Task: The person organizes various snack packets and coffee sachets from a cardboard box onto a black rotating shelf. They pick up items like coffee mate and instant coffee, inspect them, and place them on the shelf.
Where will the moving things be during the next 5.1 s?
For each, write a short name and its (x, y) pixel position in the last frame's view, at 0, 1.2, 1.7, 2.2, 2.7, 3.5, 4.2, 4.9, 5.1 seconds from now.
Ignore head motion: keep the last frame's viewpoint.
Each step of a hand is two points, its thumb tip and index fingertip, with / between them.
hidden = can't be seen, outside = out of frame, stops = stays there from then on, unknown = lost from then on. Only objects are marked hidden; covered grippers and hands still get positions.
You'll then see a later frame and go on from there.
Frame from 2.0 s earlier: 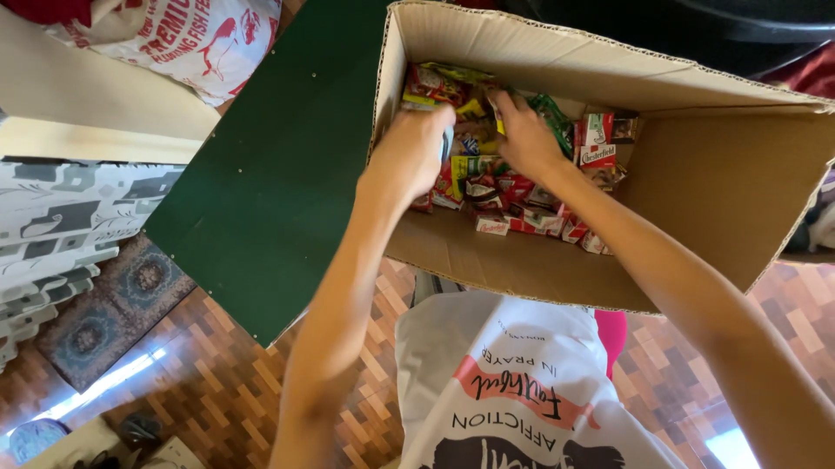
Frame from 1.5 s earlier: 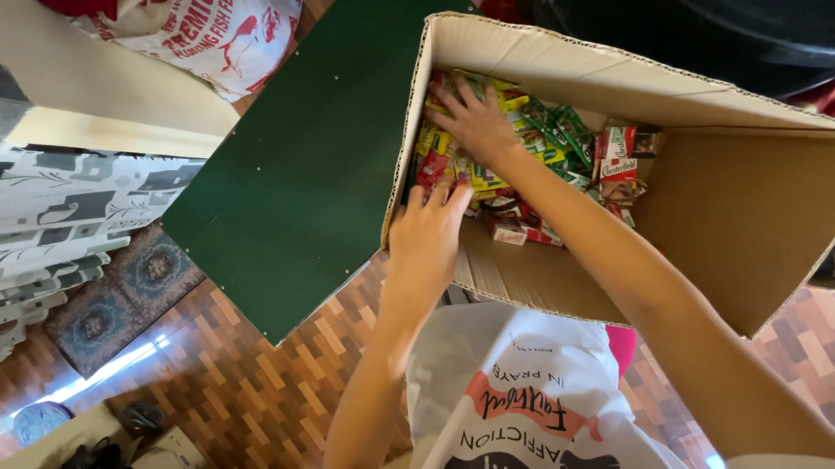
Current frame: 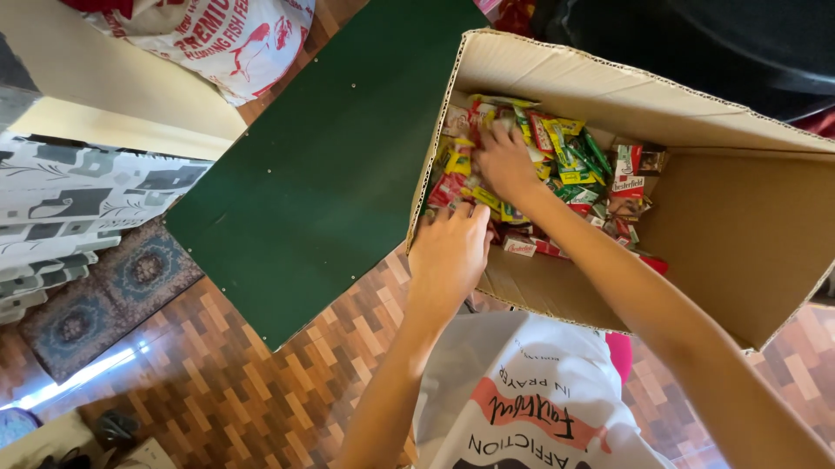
Coffee-mate creamer sachet: hidden (490, 147) (558, 191) (667, 264) (554, 261) (554, 261) (522, 213) (600, 245) (627, 264)
left hand: (486, 233)/(476, 223) (479, 215)/(481, 200) (523, 175)/(488, 125) (687, 293)/(642, 274) (543, 171)/(524, 135) outside (511, 195)/(511, 186) (594, 231)/(580, 195) (574, 205)/(589, 212)
right hand: (479, 167)/(480, 156) (521, 142)/(528, 124) (579, 177)/(587, 164) (653, 209)/(622, 231) (592, 195)/(632, 159) outside (533, 193)/(577, 180) (629, 217)/(625, 208) (631, 252)/(637, 234)

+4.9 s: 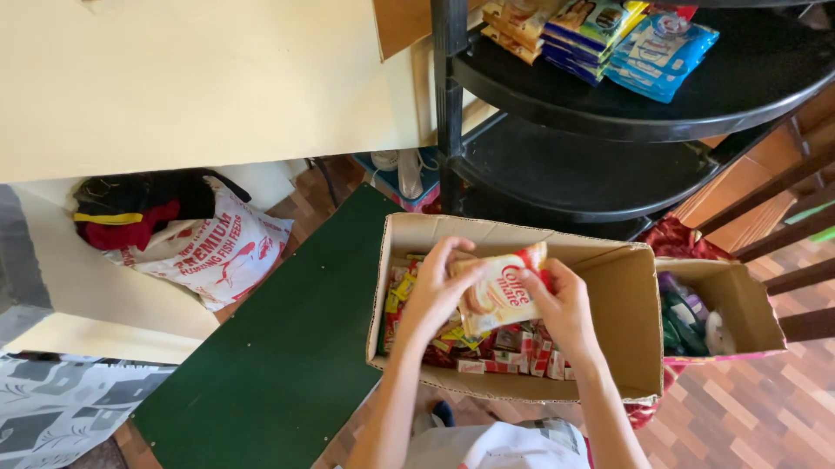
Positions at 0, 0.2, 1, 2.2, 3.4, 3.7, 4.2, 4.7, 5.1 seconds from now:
Coffee-mate creamer sachet: (501, 289) (518, 296) (522, 329) (510, 311) (510, 289) (519, 298) (490, 321) (468, 296) (460, 302)
left hand: (497, 282)/(487, 265) (486, 273)/(501, 279) (497, 300)/(498, 325) (490, 281)/(495, 292) (490, 256)/(501, 265) (501, 265)/(506, 273) (476, 286)/(484, 293) (453, 284)/(456, 289) (450, 289)/(437, 256)
right hand: (522, 275)/(522, 272) (516, 286)/(522, 279) (550, 287)/(535, 313) (547, 285)/(524, 284) (528, 264)/(518, 270) (534, 273)/(523, 283) (512, 295)/(498, 295) (473, 315)/(472, 312) (474, 318)/(532, 268)

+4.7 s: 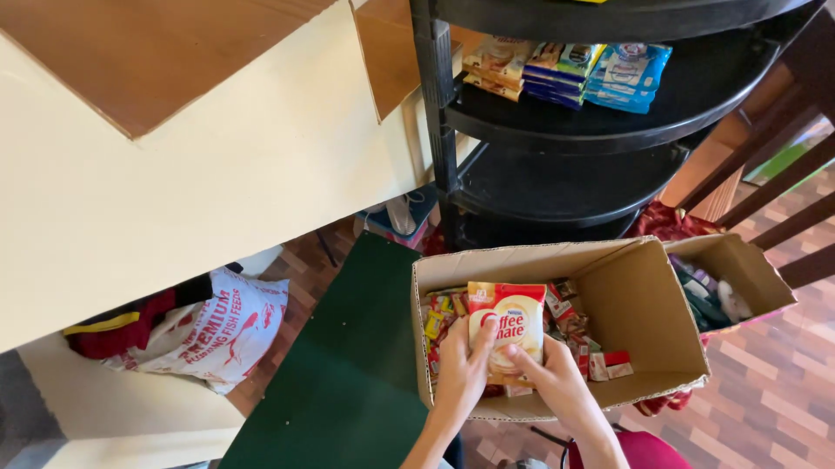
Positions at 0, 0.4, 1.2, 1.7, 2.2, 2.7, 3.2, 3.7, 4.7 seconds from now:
Coffee-mate creamer sachet: (505, 331) (503, 340) (505, 329) (497, 243) (505, 151) (511, 110) (511, 103) (514, 108) (506, 107)
left hand: (490, 323)/(489, 326) (489, 329)/(466, 298) (497, 330)/(485, 296) (478, 260)/(478, 219) (496, 145)/(479, 131) (502, 101)/(493, 104) (504, 76)/(482, 66) (511, 85)/(504, 42) (516, 86)/(510, 59)
right hand: (511, 347)/(506, 343) (515, 351)/(558, 291) (520, 355)/(524, 294) (516, 268)/(526, 204) (513, 143)/(538, 122) (517, 103)/(551, 80) (522, 83)/(527, 65) (510, 90)/(517, 72) (537, 100)/(544, 76)

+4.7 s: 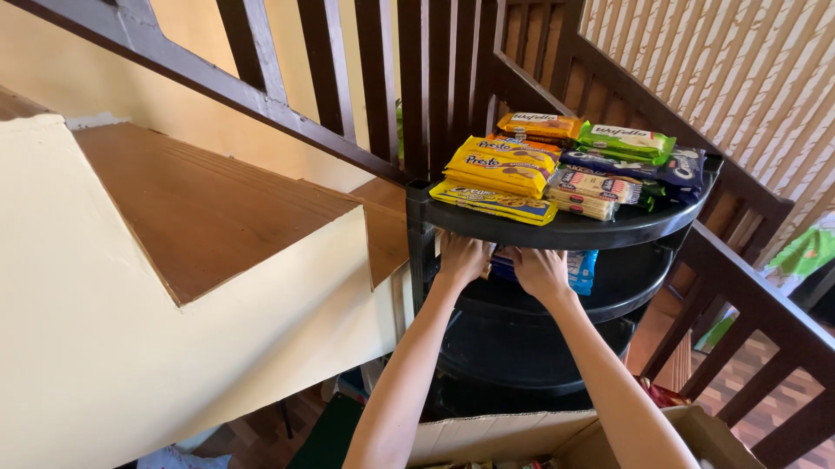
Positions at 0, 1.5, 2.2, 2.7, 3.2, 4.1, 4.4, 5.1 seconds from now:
left hand: (491, 237)/(484, 217) (464, 468)/(447, 434) outside outside outside outside outside/(428, 461) outside
right hand: (509, 250)/(513, 232) outside outside outside (559, 458)/outside outside outside outside

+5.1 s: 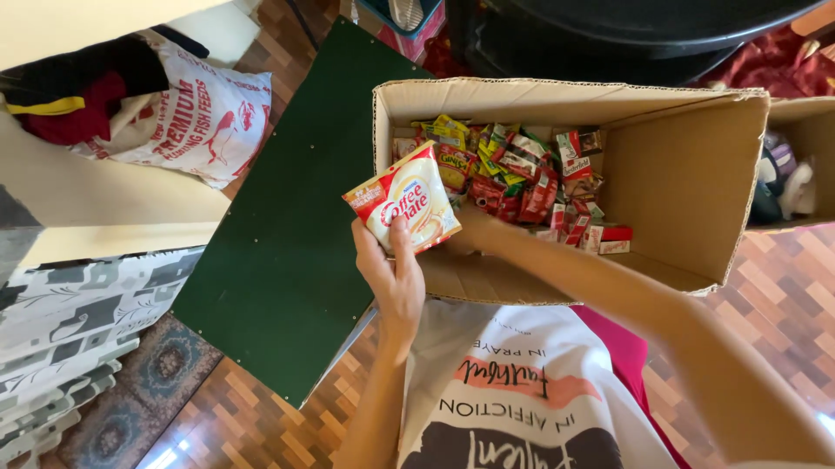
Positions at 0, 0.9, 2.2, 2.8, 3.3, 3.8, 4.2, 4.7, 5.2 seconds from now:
Coffee-mate creamer sachet: (403, 205) (406, 205) (476, 220) (535, 246) (527, 286) (518, 272) (505, 275) (505, 284) (511, 287)
left hand: (399, 220)/(394, 218) (394, 220)/(390, 215) (463, 226)/(455, 207) (548, 236)/(519, 235) (522, 237)/(517, 250) (518, 279)/(505, 254) (482, 251)/(485, 259) (461, 238)/(476, 245) (461, 240)/(489, 256)
right hand: (437, 232)/(425, 213) (496, 219)/(486, 201) (528, 182)/(508, 213) (559, 230)/(520, 229) (547, 248)/(539, 248) (559, 240)/(549, 236) (514, 269)/(509, 262) (525, 259)/(508, 266) (540, 253)/(523, 264)

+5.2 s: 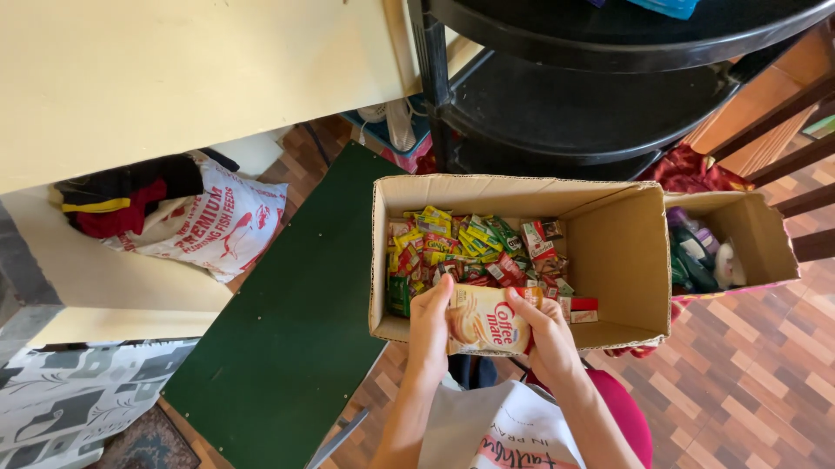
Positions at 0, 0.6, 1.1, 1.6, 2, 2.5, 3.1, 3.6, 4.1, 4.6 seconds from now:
Coffee-mate creamer sachet: (491, 320) (492, 317) (493, 297) (498, 304) (501, 324) (503, 297) (502, 300) (474, 243) (463, 176) (477, 162)
left hand: (448, 279)/(471, 293) (449, 276)/(474, 291) (479, 295)/(481, 292) (460, 275)/(463, 290) (496, 285)/(497, 289) (478, 264)/(480, 270) (472, 257)/(477, 275) (454, 213)/(457, 219) (438, 142)/(426, 130) (469, 138)/(468, 141)
right hand: (514, 292)/(500, 303) (530, 275)/(509, 291) (504, 297)/(510, 279) (529, 276)/(514, 290) (516, 281)/(507, 284) (512, 260)/(512, 278) (507, 267)/(511, 280) (498, 239)/(540, 207) (489, 180)/(506, 140) (496, 136)/(499, 137)

